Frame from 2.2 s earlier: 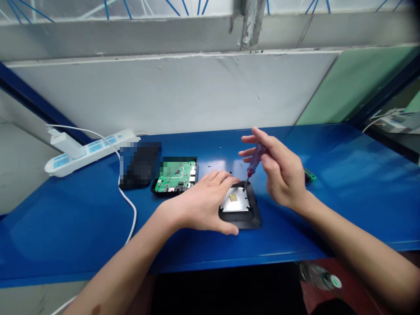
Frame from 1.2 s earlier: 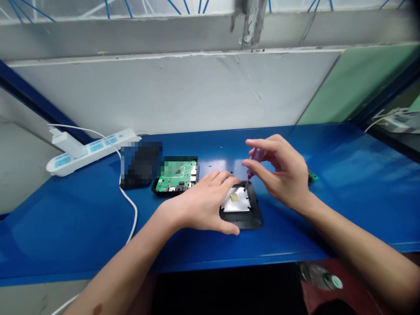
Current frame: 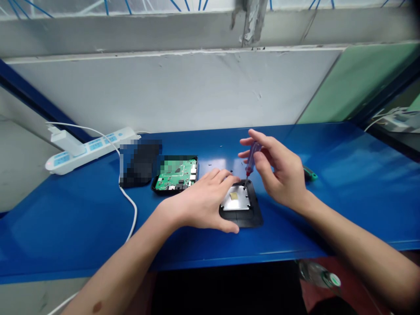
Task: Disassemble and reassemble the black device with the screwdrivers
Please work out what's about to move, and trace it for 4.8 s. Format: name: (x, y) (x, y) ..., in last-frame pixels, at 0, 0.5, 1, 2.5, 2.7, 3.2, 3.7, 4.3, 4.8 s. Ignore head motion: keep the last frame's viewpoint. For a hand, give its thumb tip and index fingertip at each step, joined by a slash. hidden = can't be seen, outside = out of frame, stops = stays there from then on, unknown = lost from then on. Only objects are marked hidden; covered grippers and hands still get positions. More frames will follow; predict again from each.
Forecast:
purple and red handled screwdriver: (251, 163) (252, 163) (252, 163) (255, 158) (258, 149) (253, 150) (252, 151) (257, 150) (255, 158)
small black screw: hidden hidden hidden hidden hidden (237, 171) (237, 172) (241, 174) (243, 191)
left hand: (237, 233)/(242, 185) (238, 233)/(242, 185) (237, 234)/(243, 184) (235, 229)/(239, 188) stops
right hand: (257, 156)/(247, 134) (256, 157)/(245, 141) (248, 160)/(245, 141) (250, 154)/(250, 124) (254, 148)/(262, 118) (250, 149)/(252, 128) (248, 150)/(250, 130) (256, 144)/(262, 120) (254, 146)/(257, 122)

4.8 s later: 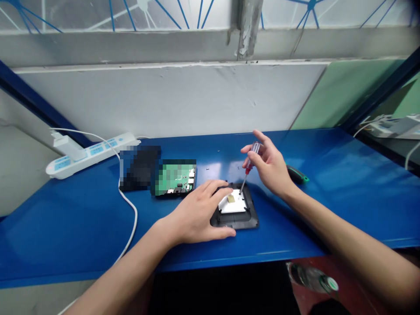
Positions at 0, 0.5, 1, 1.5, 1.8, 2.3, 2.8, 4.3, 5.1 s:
purple and red handled screwdriver: (251, 163) (247, 169) stops
small black screw: (240, 194) (243, 202) (244, 207) stops
left hand: (235, 234)/(236, 194) (231, 232)/(232, 196) (232, 232)/(231, 194) (233, 233)/(232, 196) (236, 235)/(236, 202) (237, 233)/(237, 203) (237, 233)/(239, 210) (239, 233)/(243, 211) (238, 230)/(242, 207)
right hand: (249, 151)/(252, 129) (242, 159)/(242, 137) (239, 163)/(236, 143) (240, 164)/(235, 146) stops

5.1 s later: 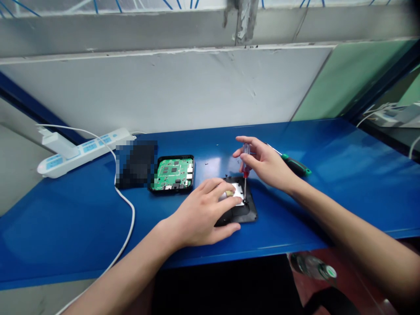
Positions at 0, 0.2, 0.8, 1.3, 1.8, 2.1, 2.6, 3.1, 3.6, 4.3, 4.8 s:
purple and red handled screwdriver: (246, 165) (246, 166) (246, 165) (246, 165) (246, 165) (246, 165) (243, 172) (247, 167) (260, 175) (258, 186) (261, 170)
left hand: (239, 225)/(243, 202) (239, 226)/(243, 203) (239, 225)/(242, 204) (239, 225)/(242, 205) (239, 225)/(242, 205) (239, 225)/(240, 204) (237, 226)/(236, 188) (238, 227)/(237, 190) (239, 227)/(236, 190) (238, 227)/(235, 189) (240, 229)/(237, 194)
right hand: (241, 154)/(235, 140) (241, 154)/(235, 140) (240, 154)/(235, 139) (240, 155)/(235, 140) (240, 155)/(235, 141) (240, 156)/(234, 140) (238, 169)/(231, 153) (242, 160)/(239, 144) (257, 172)/(265, 147) (252, 187)/(259, 164) (259, 161)/(266, 141)

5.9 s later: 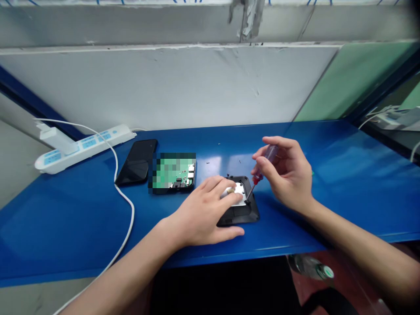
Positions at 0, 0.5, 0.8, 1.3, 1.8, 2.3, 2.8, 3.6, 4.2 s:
left hand: (242, 233)/(242, 200) (243, 231)/(242, 199) (243, 232)/(241, 200) (242, 233)/(244, 202) (243, 235)/(244, 203) (243, 233)/(243, 203) (242, 229)/(241, 201) (239, 228)/(232, 183) (241, 226)/(232, 182)
right hand: (258, 162)/(264, 141) (257, 162)/(262, 143) (257, 162)/(262, 142) (257, 160)/(263, 142) (257, 160)/(262, 142) (256, 161)/(262, 142) (255, 169)/(261, 146) (261, 175)/(260, 147) (268, 171)/(261, 143)

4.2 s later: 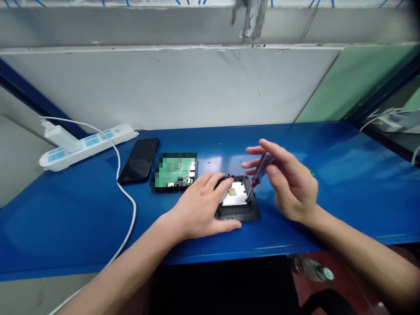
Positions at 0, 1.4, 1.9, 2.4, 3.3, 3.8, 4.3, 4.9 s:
right hand: (269, 170)/(263, 143) (253, 181)/(259, 157) (258, 174)/(259, 146) (272, 171)/(259, 148) (263, 177)/(258, 153) (253, 183)/(256, 158) (269, 172)/(260, 147) (266, 176)/(258, 151)

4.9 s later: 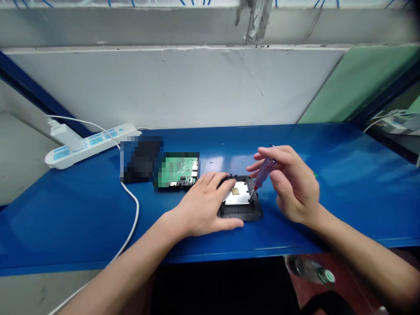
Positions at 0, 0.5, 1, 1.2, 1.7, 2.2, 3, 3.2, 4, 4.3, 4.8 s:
purple and red handled screwdriver: (262, 176) (262, 179) (261, 176) (259, 175) (262, 175) (263, 179) (260, 180) (262, 180) (265, 171) (260, 157) (253, 160)
right hand: (269, 176)/(262, 151) (258, 182)/(258, 160) (274, 171)/(264, 145) (266, 173)/(259, 148) (272, 170)/(264, 145) (259, 185)/(260, 162) (262, 177)/(261, 158) (260, 176)/(261, 162) (261, 173)/(270, 143) (258, 161)/(268, 139) (252, 162)/(259, 145)

